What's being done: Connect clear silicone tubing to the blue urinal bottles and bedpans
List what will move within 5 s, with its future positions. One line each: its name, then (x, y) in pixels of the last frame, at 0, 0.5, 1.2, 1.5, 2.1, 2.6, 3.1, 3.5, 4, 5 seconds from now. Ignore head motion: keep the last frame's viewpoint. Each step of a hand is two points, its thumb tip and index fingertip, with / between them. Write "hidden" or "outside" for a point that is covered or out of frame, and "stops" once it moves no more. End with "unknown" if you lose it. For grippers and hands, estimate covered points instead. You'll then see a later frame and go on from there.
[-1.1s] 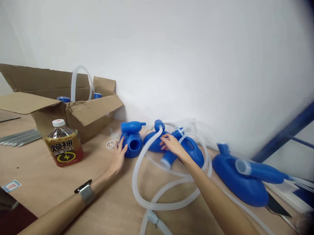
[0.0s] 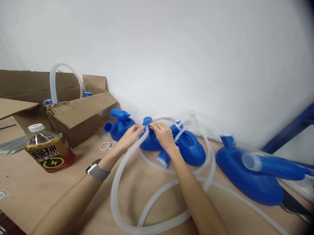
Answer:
blue funnel cup with handle: (148, 123) (146, 124) (157, 122) (168, 115) (166, 115) (165, 116) (165, 114) (166, 113) (168, 114) (164, 116)
thick clear silicone tube: (142, 231) (119, 221) (125, 219) (128, 219) (117, 219) (110, 218) (115, 218) (121, 220) (116, 218) (111, 219)
translucent round lid with strap: hidden hidden (177, 112) (187, 103) (179, 96) (176, 98) (177, 97) (179, 95) (180, 95) (174, 96)
metal hose clamp: (147, 128) (146, 128) (140, 127) (151, 124) (154, 132) (154, 134) (153, 131) (155, 132) (156, 132) (153, 136)
left hand: (143, 126)/(140, 130) (147, 125)/(148, 132) (142, 123)/(137, 131) (149, 121)/(153, 124) (152, 129)/(149, 136) (153, 131)/(148, 141) (154, 131)/(158, 136) (159, 130)/(160, 131) (156, 129)/(154, 136) (154, 135)/(150, 140)
right hand: (151, 128)/(147, 125) (156, 131)/(156, 125) (162, 124)/(161, 116) (176, 118)/(164, 108) (174, 114)/(166, 107) (176, 115)/(163, 111) (174, 113)/(162, 112) (175, 113)/(165, 107) (180, 113)/(165, 107) (176, 114)/(162, 108)

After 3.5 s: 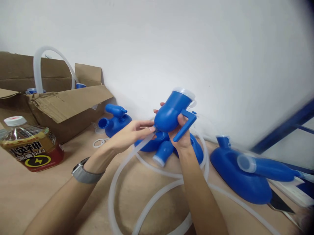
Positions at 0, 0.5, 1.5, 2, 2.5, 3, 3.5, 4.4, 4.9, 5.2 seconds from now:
blue funnel cup with handle: (172, 112) (174, 113) (170, 115) (168, 117) (171, 114) (175, 112) (169, 112) (170, 122) (173, 118) (172, 114)
thick clear silicone tube: (115, 227) (111, 225) (101, 228) (108, 226) (100, 229) (112, 226) (121, 227) (139, 220) (138, 216) (140, 226)
translucent round lid with strap: (184, 92) (186, 92) (178, 94) (172, 95) (174, 92) (179, 90) (181, 93) (180, 101) (185, 98) (187, 94)
metal hose clamp: (155, 131) (156, 131) (153, 135) (156, 140) (160, 135) (161, 136) (151, 147) (130, 170) (132, 168) hidden
left hand: (160, 129)/(160, 131) (156, 128)/(153, 135) (155, 134)/(149, 140) (157, 138)/(151, 144) (161, 136)/(157, 143) (164, 138)/(154, 146) (163, 134)/(164, 130) (163, 138)/(151, 147) (155, 119)/(154, 142) (154, 127)/(158, 128)
right hand: (179, 112)/(167, 104) (184, 112)/(167, 104) (180, 112)/(164, 106) (180, 113)/(159, 109) (185, 108)/(164, 104) (187, 105)/(169, 103) (170, 115)/(169, 103) (179, 125)/(161, 114) (180, 120)/(165, 110) (178, 114)/(165, 107)

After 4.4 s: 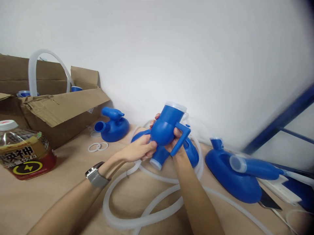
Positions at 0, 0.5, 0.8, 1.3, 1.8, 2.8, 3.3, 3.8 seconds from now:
blue funnel cup with handle: (167, 125) (169, 121) (168, 118) (164, 120) (216, 114) (155, 132) (156, 127) (174, 125)
thick clear silicone tube: (137, 223) (139, 219) (142, 226) (141, 232) (112, 234) (148, 229) stops
translucent round lid with strap: (176, 105) (180, 103) (181, 99) (178, 102) (247, 96) (132, 133) (132, 139) (97, 136)
white plastic rim ring: hidden hidden hidden hidden hidden (143, 126) (146, 121) (163, 119)
metal hose clamp: (128, 174) (129, 171) hidden hidden hidden (103, 191) stops
left hand: (160, 141)/(148, 150) (153, 123)/(151, 145) (152, 130)/(155, 131) (155, 132)/(155, 132) (163, 150)/(158, 151) (141, 119)/(126, 128) (142, 149)/(141, 142) (106, 144)/(105, 140)
right hand: (175, 128)/(158, 117) (176, 123)/(162, 114) (174, 118)/(162, 111) (163, 118)/(166, 112) (213, 120)/(209, 102) (155, 139)/(149, 119) (155, 135)/(152, 115) (173, 133)/(171, 112)

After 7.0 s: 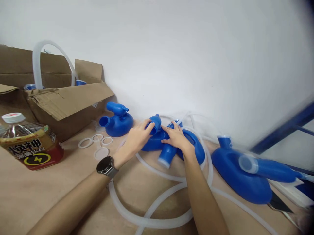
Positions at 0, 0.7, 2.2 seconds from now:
left hand: (150, 133)/(154, 126) (160, 136)/(149, 115) (155, 137)/(148, 115)
right hand: (162, 140)/(161, 126) (166, 125)/(166, 124) (173, 131)/(181, 134)

